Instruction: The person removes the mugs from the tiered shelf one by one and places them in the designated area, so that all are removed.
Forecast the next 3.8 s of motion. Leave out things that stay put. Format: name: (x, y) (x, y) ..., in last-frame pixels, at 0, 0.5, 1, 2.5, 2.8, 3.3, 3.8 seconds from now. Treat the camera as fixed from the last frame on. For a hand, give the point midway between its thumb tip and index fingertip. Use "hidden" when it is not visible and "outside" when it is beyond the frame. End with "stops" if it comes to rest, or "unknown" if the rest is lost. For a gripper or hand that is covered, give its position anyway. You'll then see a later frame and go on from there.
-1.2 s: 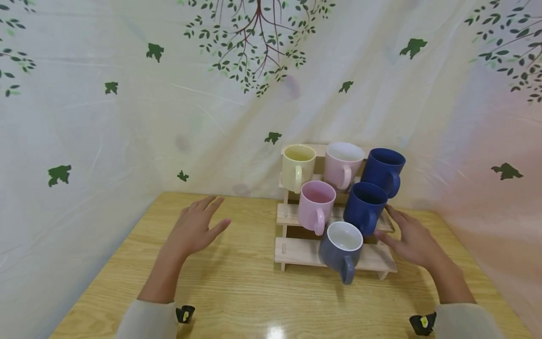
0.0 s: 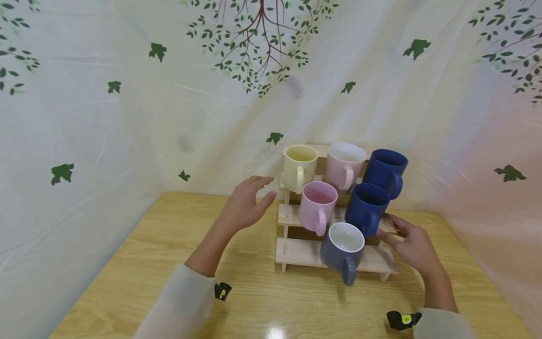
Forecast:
yellow mug: (300, 168) (300, 168) (300, 168) (293, 169) (285, 171) (248, 169) (223, 180)
left hand: (276, 187) (289, 182) (297, 179) (286, 172) (269, 173) (234, 174) (213, 184)

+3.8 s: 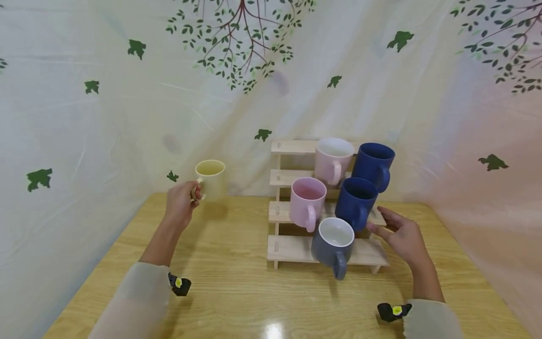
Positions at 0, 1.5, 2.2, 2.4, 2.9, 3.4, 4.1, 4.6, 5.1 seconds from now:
yellow mug: (211, 180) (206, 191) stops
left hand: (201, 183) (201, 197) (190, 191) (192, 184) (214, 171) (243, 167) (283, 164) (309, 167) (329, 170)

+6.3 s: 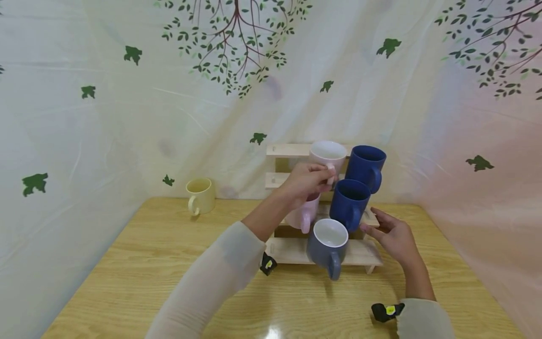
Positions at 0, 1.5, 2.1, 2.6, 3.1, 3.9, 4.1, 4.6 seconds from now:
pale pink mug with white inside: (327, 161) (332, 153) (299, 129) (262, 128) (250, 144) (238, 179) (235, 184) (229, 195)
left hand: (336, 174) (331, 160) (298, 137) (262, 137) (248, 152) (237, 183) (234, 189) (228, 198)

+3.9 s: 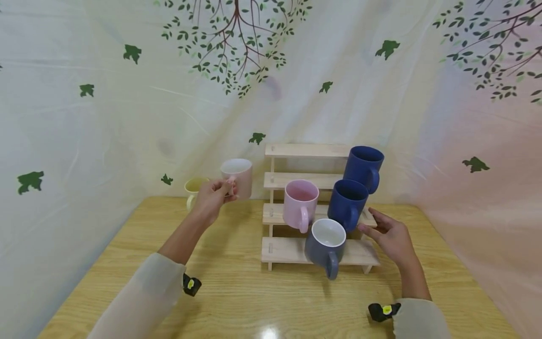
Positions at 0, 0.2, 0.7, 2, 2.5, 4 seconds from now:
pale pink mug with white inside: (237, 179) (234, 184) (228, 194) stops
left hand: (236, 183) (233, 188) (227, 198) (223, 200) (234, 186) (334, 170)

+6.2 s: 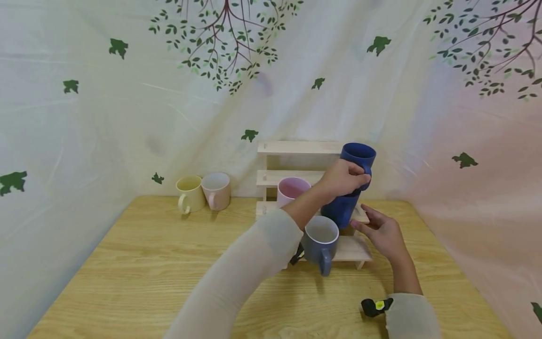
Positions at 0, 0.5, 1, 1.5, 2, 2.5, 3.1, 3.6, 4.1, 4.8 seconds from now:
dark blue mug: (357, 164) (356, 163) (357, 164) (359, 163) (363, 158) (363, 149) (333, 136) (297, 129) (258, 126) (204, 144)
left hand: (369, 177) (374, 174) (374, 173) (375, 173) (375, 168) (371, 161) (338, 150) (301, 143) (259, 140) (204, 155)

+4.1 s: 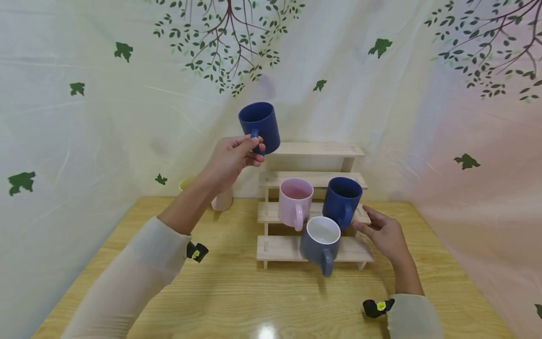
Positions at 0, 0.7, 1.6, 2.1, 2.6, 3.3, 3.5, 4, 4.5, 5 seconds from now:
dark blue mug: (260, 128) (208, 145) (159, 172) (151, 186) (153, 200) (167, 201) (167, 201) (167, 198) stops
left hand: (261, 142) (207, 157) (158, 182) (151, 194) (154, 205) (165, 208) (165, 207) (168, 206) (160, 203) (183, 195)

